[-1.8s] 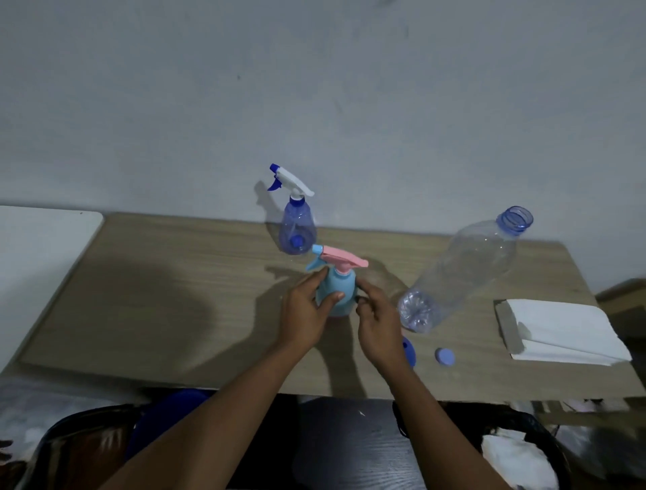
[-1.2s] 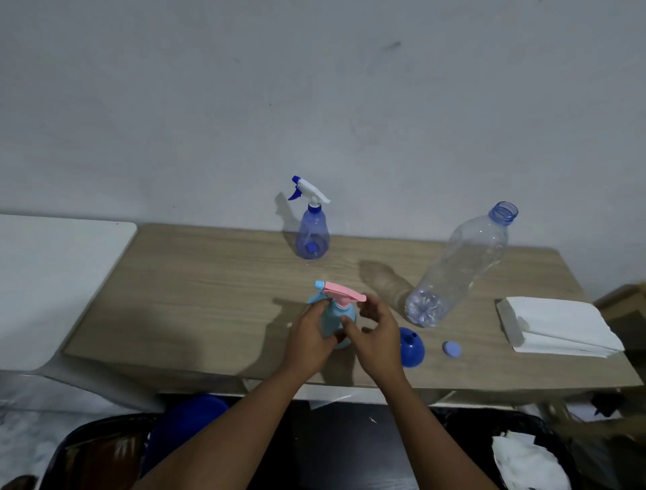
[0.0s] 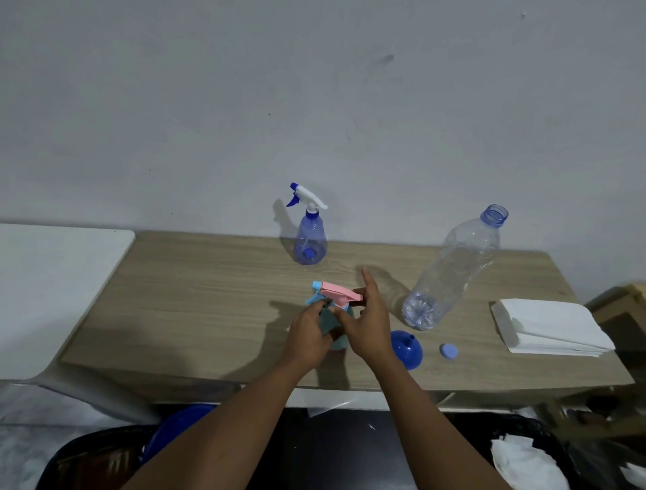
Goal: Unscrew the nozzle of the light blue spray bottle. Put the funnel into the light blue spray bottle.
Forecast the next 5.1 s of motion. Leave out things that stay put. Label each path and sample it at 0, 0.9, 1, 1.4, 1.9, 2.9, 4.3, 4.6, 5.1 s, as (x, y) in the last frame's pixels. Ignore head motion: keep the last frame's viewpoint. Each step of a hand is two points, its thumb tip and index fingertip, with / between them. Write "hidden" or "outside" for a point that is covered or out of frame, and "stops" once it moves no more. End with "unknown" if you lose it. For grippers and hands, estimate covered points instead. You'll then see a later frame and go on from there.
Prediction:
pink and blue spray nozzle: (336, 294) (336, 292) (337, 292) (336, 287) (361, 231) (357, 287) (362, 291) stops
blue funnel: (406, 350) (406, 350) (406, 350) (406, 350) (406, 350) (406, 350) (410, 346) (386, 312) (358, 296)
right hand: (333, 306)/(364, 268) (332, 306)/(367, 266) (334, 308)/(368, 268) (331, 307)/(367, 266) (362, 252)/(381, 233) (363, 292)/(377, 287) (396, 357)/(420, 333) (376, 326)/(397, 303) (337, 318)/(358, 282)

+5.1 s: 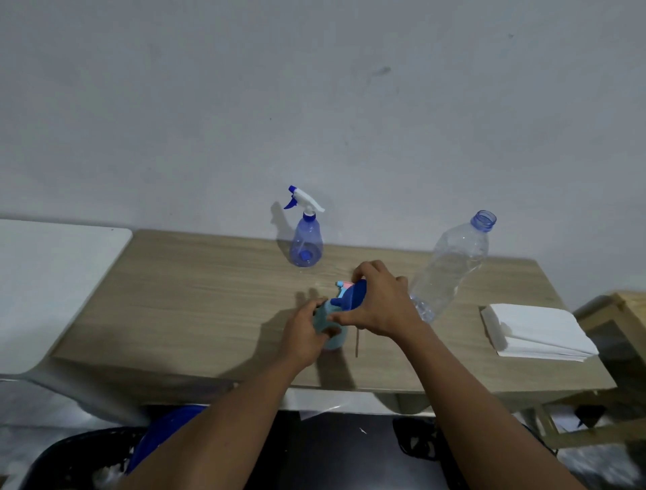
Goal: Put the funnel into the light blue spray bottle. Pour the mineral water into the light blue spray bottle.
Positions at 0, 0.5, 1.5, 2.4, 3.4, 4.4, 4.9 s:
light blue spray bottle body: (330, 325) (332, 330) (334, 326) (342, 334) stops
blue funnel: (352, 296) (333, 288) (334, 290) (339, 290) stops
clear mineral water bottle: (451, 266) (451, 266) (451, 266) (424, 292) (466, 289) (440, 287) (439, 290)
left hand: (338, 331)/(331, 301) (336, 331)/(331, 309) (341, 329)/(325, 304) (357, 313)/(331, 279) stops
right hand: (332, 316)/(353, 283) (305, 317)/(327, 255) (434, 284)/(480, 274) (402, 304)/(408, 252) (417, 303)/(407, 254) (417, 301)/(425, 250) (428, 285)/(464, 253)

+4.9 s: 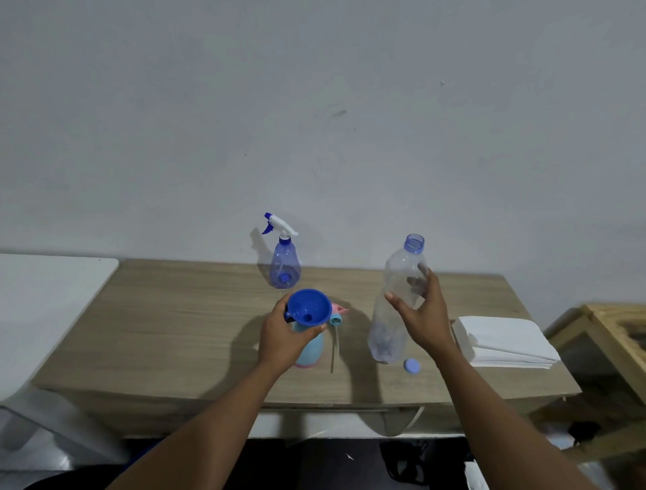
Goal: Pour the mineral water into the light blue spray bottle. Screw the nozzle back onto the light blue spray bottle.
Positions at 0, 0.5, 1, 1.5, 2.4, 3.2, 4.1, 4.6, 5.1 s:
pink and blue spray nozzle: (337, 313) (337, 313) (337, 313) (337, 313) (337, 313) (323, 274) (309, 297) (303, 313) (304, 311)
blue funnel: (309, 307) (307, 307) (305, 306) (348, 325) (339, 358) (338, 348) stops
left hand: (325, 328)/(303, 299) (325, 330)/(298, 296) (305, 337)/(301, 312) (309, 337)/(294, 307) (309, 337)/(295, 308) (309, 334)/(296, 307) (309, 335)/(297, 314) (306, 337)/(274, 306) (307, 339)/(276, 303)
right hand: (387, 296)/(418, 267) (382, 310)/(408, 295) (293, 335)/(317, 286) (339, 346)/(366, 311) (343, 343)/(345, 329) (326, 287)/(327, 287) (308, 311)/(311, 302) (302, 324)/(309, 312) (306, 323)/(305, 311)

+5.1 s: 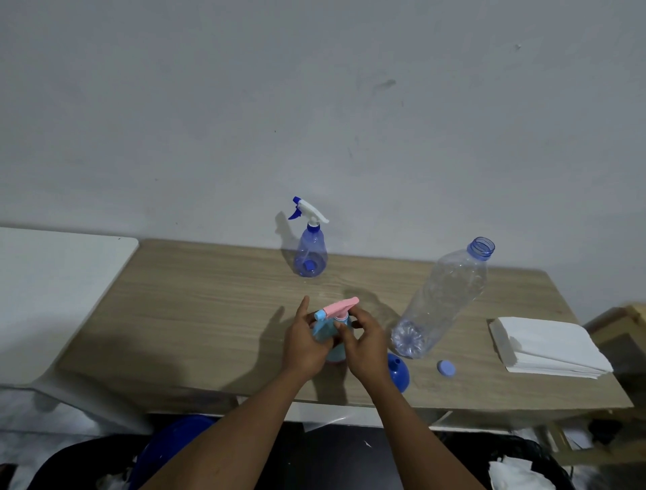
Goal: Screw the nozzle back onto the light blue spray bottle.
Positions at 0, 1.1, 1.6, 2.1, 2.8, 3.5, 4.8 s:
pink and blue spray nozzle: (337, 309) (337, 302) (343, 301) (348, 308) (347, 304) (345, 303) (350, 295)
left hand: (338, 338)/(305, 296) (338, 339)/(306, 297) (336, 339)/(307, 297) (337, 339)/(307, 297) (334, 341)/(329, 311) (339, 339)/(331, 316) (332, 349)/(325, 323)
right hand: (339, 322)/(339, 309) (337, 319)/(343, 305) (332, 327)/(342, 308) (338, 326)/(346, 315) (334, 319)/(345, 310) (331, 318)/(342, 308) (336, 305)/(352, 285)

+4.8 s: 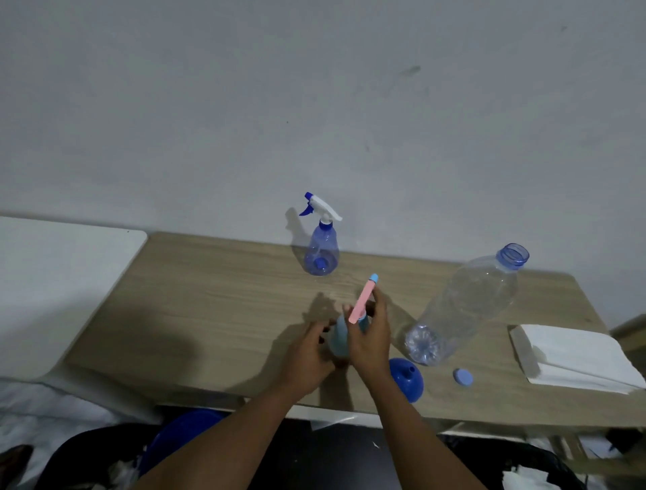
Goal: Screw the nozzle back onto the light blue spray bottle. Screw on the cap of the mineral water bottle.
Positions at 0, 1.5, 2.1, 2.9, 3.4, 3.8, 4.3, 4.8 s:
light blue spray bottle body: (342, 336) (371, 303) (364, 251) stops
pink and blue spray nozzle: (363, 299) (386, 248) (368, 213) stops
clear mineral water bottle: (465, 305) (465, 305) (465, 305) (465, 305) (465, 305) (479, 311) stops
small blue bottle cap: (463, 377) (463, 377) (463, 377) (463, 377) (467, 381) (496, 350) (535, 252) (524, 249)
left hand: (344, 355)/(336, 327) (308, 393)/(265, 322) (307, 392)/(265, 321) (326, 388)/(297, 319) (493, 335)/(443, 264) (511, 315)/(471, 254) (515, 307)/(469, 252) (510, 305)/(468, 253)
right hand: (348, 309)/(366, 289) (384, 250)/(389, 262) (374, 222)/(373, 220) (396, 337)/(392, 324) (471, 386)/(457, 372) (489, 348)/(489, 334) (530, 252)/(509, 231) (502, 249)/(520, 246)

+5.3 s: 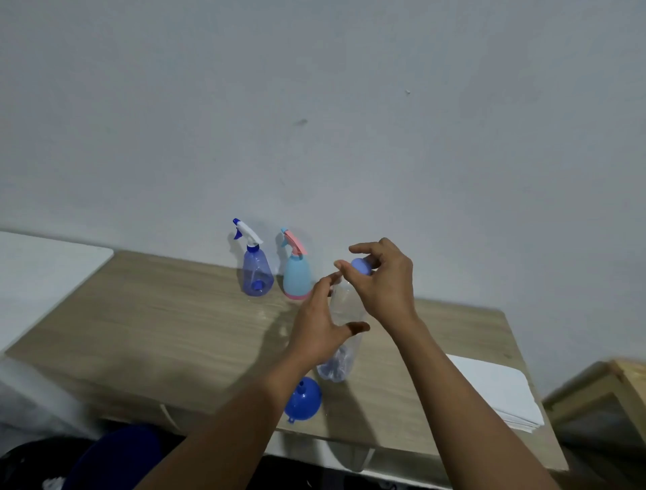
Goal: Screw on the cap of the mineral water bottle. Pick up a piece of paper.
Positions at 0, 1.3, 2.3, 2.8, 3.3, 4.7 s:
blue funnel: (304, 399) (302, 394) (336, 288) (333, 291) (334, 290) (361, 293)
clear mineral water bottle: (344, 320) (342, 314) (380, 248) (379, 246) (375, 245) (385, 251)
small blue bottle cap: (360, 267) (354, 265) (392, 204) (394, 203) (390, 202) (384, 200)
white paper sheet: (500, 390) (500, 390) (500, 390) (500, 390) (500, 390) (482, 388)
left hand: (371, 320)/(337, 274) (311, 411)/(296, 372) (337, 295)/(329, 277) (336, 299)/(327, 283) (336, 303)/(322, 275) (459, 382)/(440, 381)
right hand: (337, 263)/(348, 251) (327, 363)/(346, 327) (362, 286)/(384, 268) (360, 286)/(384, 271) (356, 291)/(392, 272) (538, 414)/(542, 424)

